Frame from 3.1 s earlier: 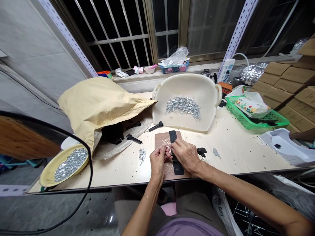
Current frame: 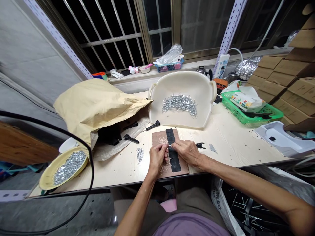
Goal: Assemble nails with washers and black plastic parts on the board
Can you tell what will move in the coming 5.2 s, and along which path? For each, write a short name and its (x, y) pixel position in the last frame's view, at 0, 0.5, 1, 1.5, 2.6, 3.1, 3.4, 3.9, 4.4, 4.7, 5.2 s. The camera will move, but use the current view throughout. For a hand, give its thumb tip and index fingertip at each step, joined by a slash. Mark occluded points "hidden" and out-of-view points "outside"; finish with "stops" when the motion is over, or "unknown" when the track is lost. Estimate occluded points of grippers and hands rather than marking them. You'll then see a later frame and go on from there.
black plastic part with nail: (198, 145) (202, 141) (197, 134) (195, 131) (201, 141) (182, 143) (182, 142) (181, 135) (181, 156) (180, 134) (197, 154)
left hand: (169, 144)/(168, 151) (163, 140)/(169, 143) (164, 142)/(165, 138) (165, 142)/(164, 138) (175, 144)/(176, 142) (175, 143)/(176, 143) (174, 142)/(175, 138) (165, 144)/(162, 134) (163, 142)/(159, 132) stops
right hand: (174, 146)/(176, 150) (179, 142)/(181, 143) (176, 137)/(179, 138) (175, 136)/(179, 136) (180, 144)/(179, 144) (183, 144)/(184, 145) (183, 142)/(186, 144) (183, 136)/(187, 139) (181, 148)/(187, 148) (180, 133)/(185, 135) (201, 157)/(208, 160)

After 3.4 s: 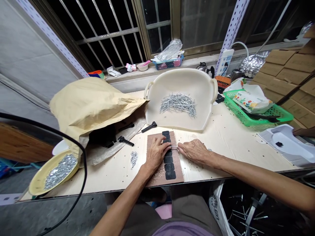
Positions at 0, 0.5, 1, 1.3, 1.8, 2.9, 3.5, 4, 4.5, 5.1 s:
black plastic part with nail: (178, 147) (178, 138) (177, 162) (176, 138) (194, 161) hidden hidden hidden hidden hidden
black plastic part with nail: (149, 127) (149, 127) (149, 127) (149, 127) (149, 127) (153, 124) (156, 146) (161, 147) (174, 150) (191, 136)
left hand: (169, 147)/(170, 142) (159, 148)/(157, 137) (157, 147)/(154, 135) (156, 147)/(153, 135) (156, 147)/(153, 136) (127, 159)/(130, 156) (124, 154)/(126, 155) (127, 154)/(129, 156) (139, 152)/(141, 154) unknown
right hand: (179, 147)/(183, 148) (180, 139)/(185, 142) (177, 153)/(184, 153) (176, 136)/(182, 138) (198, 165)/(206, 168) (141, 129)/(142, 129) (135, 152)/(136, 151) (137, 155)/(139, 154) (150, 153)/(153, 155) (175, 139)/(174, 139)

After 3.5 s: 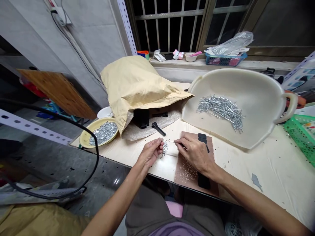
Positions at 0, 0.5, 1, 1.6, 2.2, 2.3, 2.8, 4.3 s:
black plastic part with nail: (197, 146) (206, 150) (219, 158) (238, 149) (239, 147) (240, 155) (243, 154) hidden
left hand: (163, 140)/(163, 142) (170, 143)/(170, 145) (184, 146)/(182, 147) unknown
right hand: (179, 144)/(176, 142) (183, 148)/(182, 147) (194, 151)/(194, 153) (219, 146)/(215, 145) (220, 147)/(217, 147) (220, 154)/(217, 154) (220, 153)/(215, 153) (284, 197)/(273, 190)

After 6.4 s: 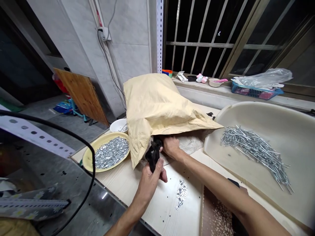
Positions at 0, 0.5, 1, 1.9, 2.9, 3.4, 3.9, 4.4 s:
bunch of black plastic parts: (154, 155) (160, 155) (167, 159) (170, 160) (210, 162) (220, 169) (230, 178) (230, 179)
silver nail: hidden hidden hidden hidden hidden (293, 155) (256, 171) hidden
left hand: (162, 159)/(168, 166) (170, 156)/(170, 153) (179, 160)/(178, 155) (180, 166)/(175, 159) (231, 178)/(224, 172) (242, 186)/(234, 176) (252, 197)/(240, 181) (251, 197)/(240, 184)
right hand: (159, 144)/(161, 141) (188, 149)/(190, 153) (199, 155)/(196, 148) (182, 141)/(180, 142) (257, 156)/(251, 156) (293, 169)/(278, 152) (256, 181)/(251, 179) (265, 163)/(259, 162)

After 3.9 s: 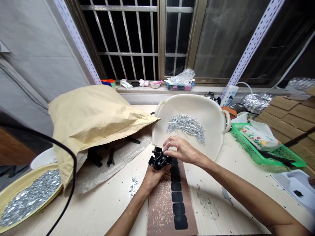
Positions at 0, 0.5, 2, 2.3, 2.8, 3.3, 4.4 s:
bunch of black plastic parts: (159, 159) (158, 160) (149, 152) (147, 151) (157, 154) (157, 155) (139, 149)
silver nail: hidden hidden hidden hidden (167, 116) (153, 139) hidden
left hand: (171, 165)/(168, 158) (169, 165)/(167, 160) (160, 158)/(159, 158) (159, 156)/(156, 153) (165, 162)/(165, 155) (165, 163)/(164, 157) (151, 157)/(149, 160)
right hand: (164, 154)/(165, 154) (190, 137)/(188, 138) (173, 130)/(173, 131) unknown

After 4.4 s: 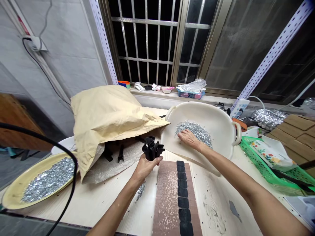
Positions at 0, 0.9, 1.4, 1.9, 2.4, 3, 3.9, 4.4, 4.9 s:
bunch of black plastic parts: (152, 149) (163, 153) (148, 145) (149, 142) (160, 149) (138, 148) (155, 156) (151, 159) (151, 159)
left hand: (163, 157)/(160, 160) (169, 162)/(169, 157) (160, 153)/(157, 156) (152, 150)/(149, 144) (162, 158)/(161, 148) (147, 153)/(143, 148) (156, 165)/(152, 155) (176, 195)/(188, 180) outside/(191, 224)
right hand: (181, 136)/(180, 138) (166, 148)/(162, 145) (183, 139)/(184, 142) (181, 127)/(178, 126) (161, 144)/(156, 142) (177, 144)/(174, 126) (189, 169)/(186, 167) unknown

